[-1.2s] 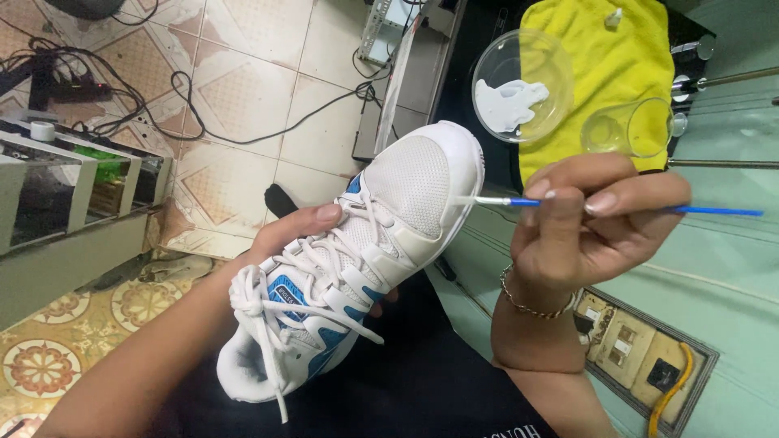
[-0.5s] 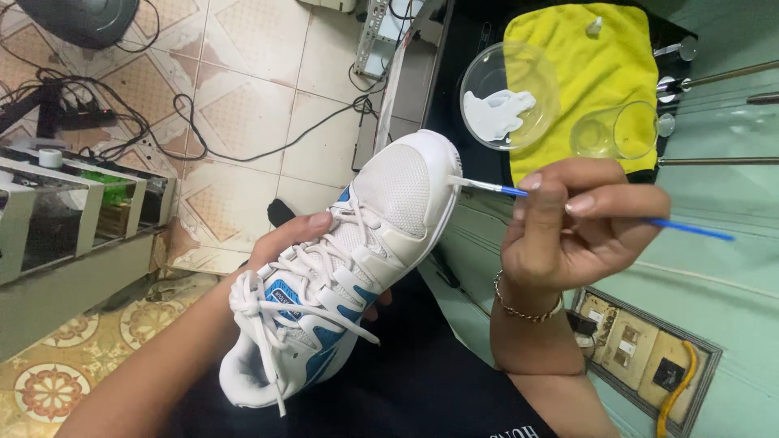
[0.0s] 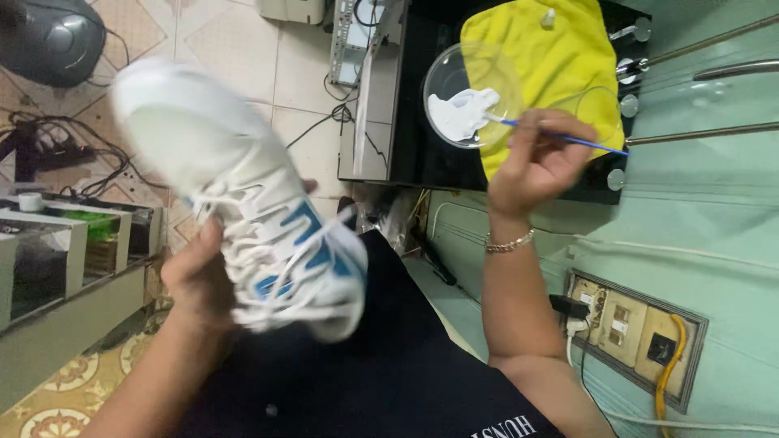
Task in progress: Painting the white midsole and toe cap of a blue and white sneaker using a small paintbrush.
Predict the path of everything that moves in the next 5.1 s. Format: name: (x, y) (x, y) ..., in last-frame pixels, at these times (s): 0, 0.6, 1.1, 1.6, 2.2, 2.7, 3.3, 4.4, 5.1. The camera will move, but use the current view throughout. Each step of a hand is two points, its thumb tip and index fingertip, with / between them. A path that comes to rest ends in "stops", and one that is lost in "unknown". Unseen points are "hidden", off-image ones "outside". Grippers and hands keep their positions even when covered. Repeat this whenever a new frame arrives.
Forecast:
blue and white sneaker: (243, 204) (270, 262) (292, 244) (263, 229) (254, 234) (255, 237) (252, 241) (252, 246) (252, 247)
small blue paintbrush: (555, 135) (530, 139) (481, 186) (311, 258) (320, 257) (318, 259) (313, 262) (331, 255) (324, 264)
left hand: (217, 225)/(283, 177) (258, 297)/(261, 242) (294, 272)/(268, 218) (280, 259)/(235, 191) (266, 269)/(227, 193) (266, 271)/(229, 197) (260, 265)/(230, 203) (252, 268)/(226, 207) (247, 264)/(221, 211)
right hand: (529, 115)/(552, 126) (501, 122)/(519, 126) (471, 173)/(488, 188) (279, 253)/(312, 247) (285, 242)/(317, 238) (281, 248)/(318, 248) (276, 254)/(314, 253) (294, 243)/(327, 244) (287, 247)/(321, 248)

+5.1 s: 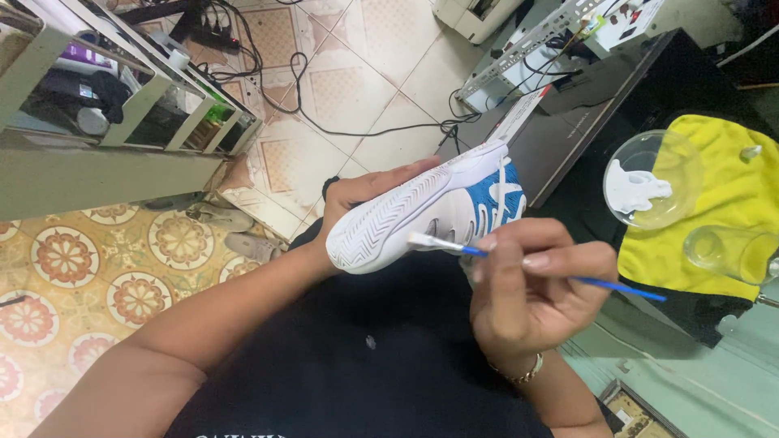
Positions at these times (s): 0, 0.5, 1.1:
left hand: (416, 223)/(422, 167) (414, 222)/(422, 169) (421, 246)/(427, 168)

